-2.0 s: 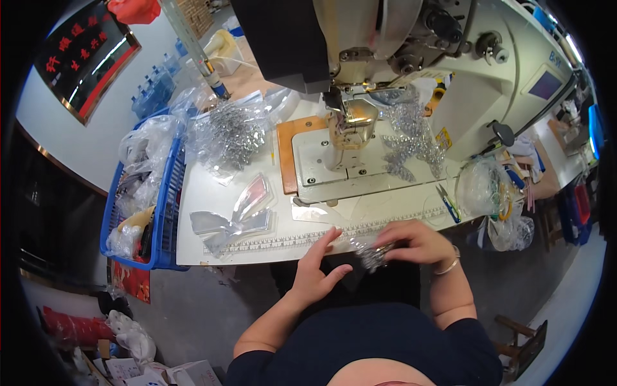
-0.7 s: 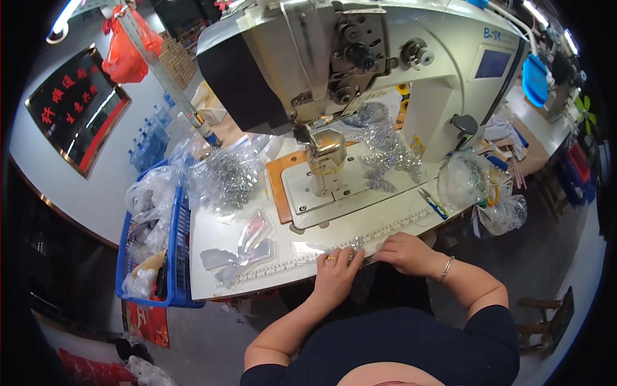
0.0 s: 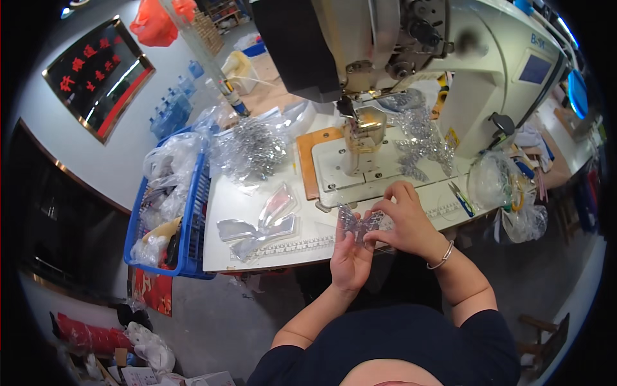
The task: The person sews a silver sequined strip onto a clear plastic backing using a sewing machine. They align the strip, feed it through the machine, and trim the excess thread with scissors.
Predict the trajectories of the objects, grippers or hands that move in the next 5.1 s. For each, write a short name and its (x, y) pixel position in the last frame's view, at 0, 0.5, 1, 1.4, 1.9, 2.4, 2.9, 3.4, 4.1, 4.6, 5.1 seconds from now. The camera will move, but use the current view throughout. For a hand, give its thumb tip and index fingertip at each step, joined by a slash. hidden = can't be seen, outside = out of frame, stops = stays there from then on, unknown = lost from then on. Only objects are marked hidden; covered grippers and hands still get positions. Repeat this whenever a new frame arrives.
silver sequined butterfly piece with clear plastic backing: (362, 225) (352, 227) (357, 232) (356, 233) (357, 234) (356, 234) (351, 233) (346, 232) (339, 227) (367, 237) (366, 229)
left hand: (348, 233)/(343, 210) (334, 243)/(344, 211) (340, 246)/(348, 214) stops
right hand: (374, 234)/(378, 209) (368, 242)/(369, 237) (370, 232)/(369, 227) (369, 233)/(370, 228) (368, 233)/(370, 229) (368, 233)/(368, 230) (364, 233)/(365, 230) (384, 220)/(394, 190) (384, 245)/(373, 235) (380, 250)/(370, 246) (386, 233)/(362, 219)

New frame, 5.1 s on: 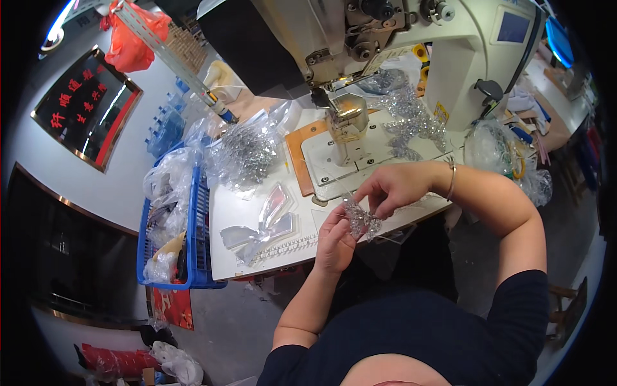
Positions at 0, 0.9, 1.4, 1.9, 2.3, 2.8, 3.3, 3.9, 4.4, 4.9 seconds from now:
silver sequined butterfly piece with clear plastic backing: (362, 219) (348, 207) (353, 212) (353, 214) (353, 213) (352, 220) (341, 223) (351, 218) (354, 216) (350, 222)
left hand: (342, 222)/(350, 202) (345, 215)/(335, 203) (349, 215)/(339, 204) (350, 218)/(342, 207) (350, 218)/(343, 207) (350, 229)/(335, 216) (344, 230)/(328, 220) (351, 225)/(338, 213) (304, 247)/(339, 215) unknown
right hand: (381, 220)/(356, 209) (372, 211)/(378, 196) (366, 213)/(371, 201) (368, 218)/(372, 209) (368, 215)/(372, 208) (370, 220)/(376, 204) (359, 230)/(359, 222) (363, 218)/(364, 214) (367, 214)/(370, 210) (363, 220)/(368, 217)

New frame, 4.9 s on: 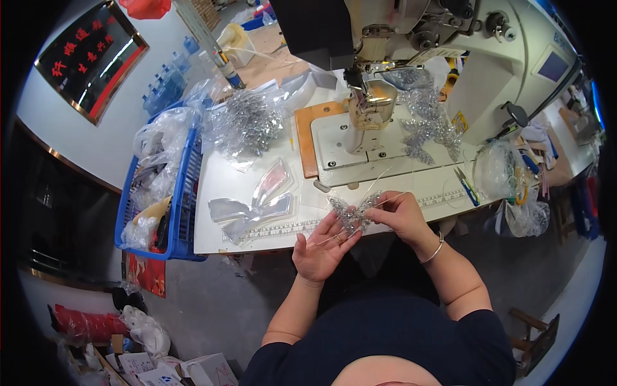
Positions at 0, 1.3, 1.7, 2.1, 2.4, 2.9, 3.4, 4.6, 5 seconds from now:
silver sequined butterfly piece with clear plastic backing: (353, 213) (352, 212) (352, 210) (357, 205) (355, 204) (352, 263) (352, 263) (344, 213) (364, 228)
right hand: (367, 214)/(372, 212) (363, 217)/(366, 212) (366, 214)/(370, 211) (370, 209)/(371, 204) (370, 204)/(373, 200) (385, 268)/(375, 273) (381, 262)/(373, 267) (408, 182)/(414, 178) (384, 213)/(383, 197)

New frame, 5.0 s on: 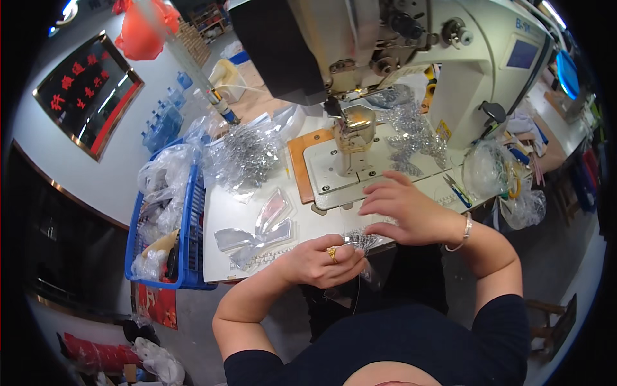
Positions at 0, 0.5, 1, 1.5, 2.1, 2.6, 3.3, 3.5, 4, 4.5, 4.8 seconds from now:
silver sequined butterfly piece with clear plastic backing: (359, 243) (354, 248) (357, 248) (358, 245) (352, 180) (355, 141) (345, 129) stops
left hand: (349, 262)/(361, 260) (349, 262)/(361, 261) (352, 261)/(362, 258) (353, 244)/(343, 221) (350, 186)/(352, 163) (346, 145)/(350, 144) (337, 122)/(337, 116) (337, 125)/(337, 119) (333, 128)/(327, 119) stops
right hand: (375, 227)/(372, 212) (367, 247)/(366, 237) (365, 250)/(367, 241) (367, 236)/(369, 233) (364, 174)/(367, 173) (368, 137)/(372, 140) (358, 117)/(373, 125) (359, 118)/(375, 127) (359, 117)/(379, 126) (355, 113)/(370, 124) (355, 114)/(373, 125)

